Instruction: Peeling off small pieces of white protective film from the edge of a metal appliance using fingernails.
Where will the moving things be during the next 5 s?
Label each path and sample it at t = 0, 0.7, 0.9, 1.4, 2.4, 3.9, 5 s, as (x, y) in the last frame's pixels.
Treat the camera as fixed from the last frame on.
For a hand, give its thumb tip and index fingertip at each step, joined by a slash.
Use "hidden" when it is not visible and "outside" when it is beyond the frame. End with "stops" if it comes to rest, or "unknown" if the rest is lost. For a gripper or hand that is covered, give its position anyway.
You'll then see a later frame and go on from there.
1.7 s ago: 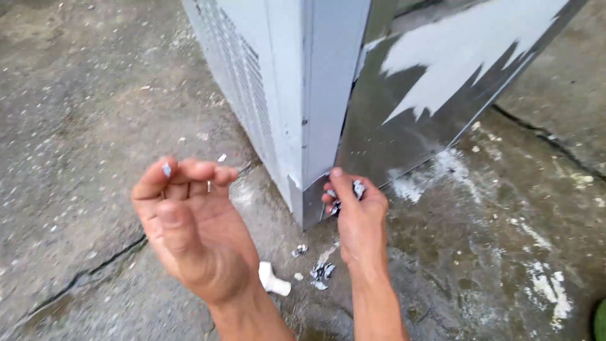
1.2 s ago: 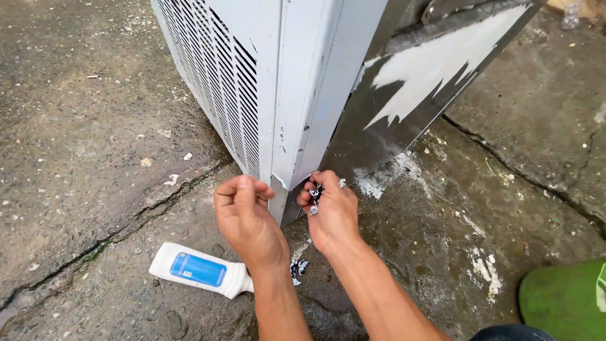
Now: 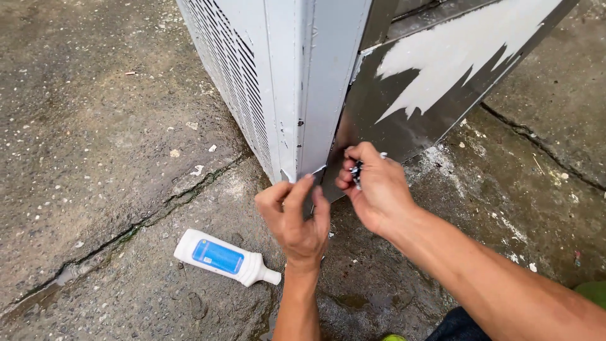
crumpled wad of white and black film scraps: (356, 172) (318, 264) (312, 272) stops
left hand: (314, 184)/(311, 176) (285, 184)/(284, 179) (279, 190)/(276, 185) (285, 178)/(290, 180) (284, 182)/(288, 187) (283, 184)/(286, 190) (305, 198)/(294, 187)
right hand: (347, 147)/(348, 154) (316, 266)/(331, 276) (299, 280)/(324, 288) (333, 209)/(342, 206) (348, 201)/(342, 206) (342, 200)/(333, 208) (335, 206)/(341, 200)

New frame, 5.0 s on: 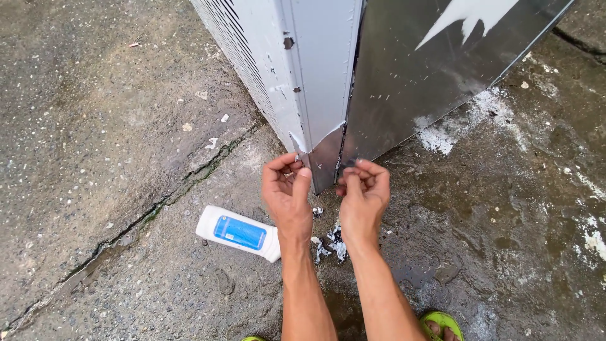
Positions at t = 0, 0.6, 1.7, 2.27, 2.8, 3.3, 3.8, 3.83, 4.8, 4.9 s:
left hand: (310, 167)/(298, 155) (300, 172)/(289, 160) (284, 159)/(292, 165) (292, 153)/(291, 163) (281, 147)/(290, 157) (294, 145)/(299, 155) (277, 161)/(267, 135) (284, 161)/(271, 136) (294, 161)/(294, 157) (290, 158)/(295, 160)
right hand: (349, 173)/(356, 165) (330, 164)/(330, 166) (346, 156)/(350, 168) (310, 160)/(300, 173) (290, 150)/(280, 161) (297, 155)/(290, 162) (316, 153)/(311, 156) (315, 153)/(311, 157) (316, 150)/(315, 161) (323, 143)/(315, 161)

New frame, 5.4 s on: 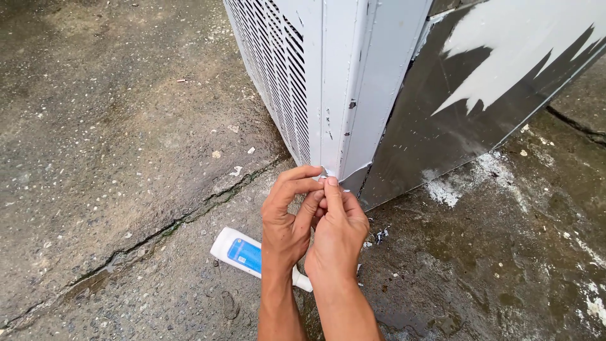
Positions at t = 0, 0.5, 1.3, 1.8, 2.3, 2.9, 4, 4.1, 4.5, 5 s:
left hand: (323, 188)/(325, 188) (327, 177)/(326, 170) (349, 176)/(328, 165) (350, 170)/(355, 170) (352, 176)/(354, 178) (337, 180)/(327, 171) (349, 170)/(353, 168) (347, 169)/(350, 166) (352, 173)/(353, 175) (347, 172)/(342, 172)
right hand: (333, 176)/(323, 190) (332, 177)/(324, 186) (371, 173)/(363, 178) (387, 170)/(377, 173) (356, 168)/(349, 184) (341, 178)/(342, 189) (359, 175)/(356, 180) (371, 170)/(367, 177) (357, 169)/(357, 176) (366, 172)/(361, 172)

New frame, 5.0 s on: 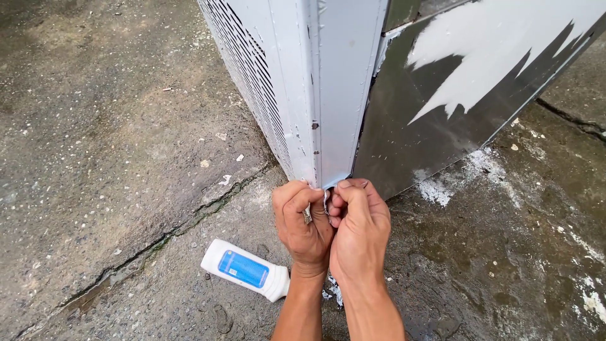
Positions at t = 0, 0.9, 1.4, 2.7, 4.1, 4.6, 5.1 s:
bunch of white protective film pieces: (333, 180) (340, 182) (346, 178) (375, 169) (353, 183) (483, 171) (361, 222)
left hand: (324, 191)/(318, 192) (328, 187)/(328, 186) (292, 143)/(283, 147) (354, 167)/(355, 172) (336, 177)/(348, 180) (307, 182)/(285, 180) (310, 208)/(305, 204)
right hand: (345, 189)/(339, 190) (352, 177)/(347, 185) (360, 173)/(358, 179) (388, 171)/(386, 178) (355, 172)/(355, 192) (592, 133)/(497, 172) (343, 201)/(357, 191)

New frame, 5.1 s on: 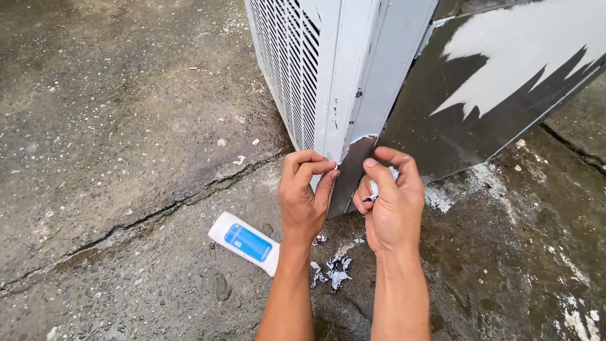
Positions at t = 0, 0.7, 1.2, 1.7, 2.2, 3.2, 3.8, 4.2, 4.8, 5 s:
bunch of white protective film pieces: (381, 184) (355, 188) (369, 191) (366, 195) (368, 196) (356, 202) (355, 202) (355, 201) (339, 197) (348, 195)
black-backed strip of white film: hidden hidden (322, 156) (321, 150) (306, 139) (314, 140) (299, 161) (292, 192) hidden hidden
left hand: (337, 168)/(333, 163) (322, 160)/(322, 160) (339, 160)/(336, 163) (310, 142)/(309, 147) (289, 133)/(290, 139) (314, 144)/(316, 148) (314, 143)/(314, 154) (305, 181)/(292, 184) (343, 215)/(308, 145) (350, 217)/(312, 144)
right hand: (367, 164)/(380, 158) (339, 161)/(338, 177) (390, 161)/(374, 173) (382, 166)/(370, 177) (384, 167)/(373, 179) (377, 174)/(361, 188) (377, 176)/(360, 190) (378, 180)/(362, 189) (328, 198)/(324, 206) (337, 191)/(331, 198)

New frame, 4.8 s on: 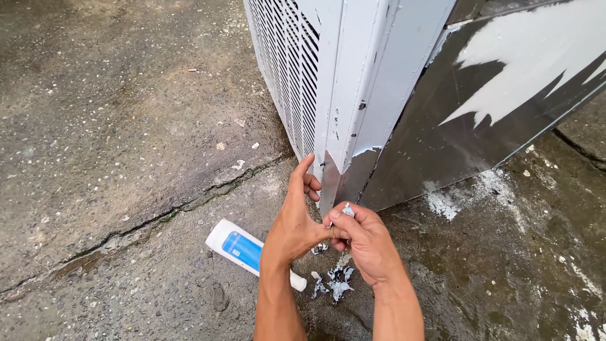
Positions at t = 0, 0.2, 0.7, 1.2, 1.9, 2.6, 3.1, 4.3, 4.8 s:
bunch of white protective film pieces: (345, 214) (355, 212) (386, 199) (394, 200) (408, 182) (452, 186) (404, 189) (392, 189) (383, 185)
left hand: (349, 235)/(313, 157) (357, 239)/(316, 157) (322, 164)/(323, 161) (318, 190)/(317, 180) (353, 179)/(347, 179) (380, 156)/(385, 151) (318, 168)/(303, 162) (298, 162)/(295, 161) (300, 163)/(298, 164)
right hand: (333, 215)/(329, 223) (343, 207)/(337, 214) (404, 186)/(390, 202) (413, 189)/(392, 215) (377, 157)/(391, 145) (434, 154)/(429, 157) (374, 164)/(371, 176) (368, 167)/(368, 173) (367, 158)/(370, 164)

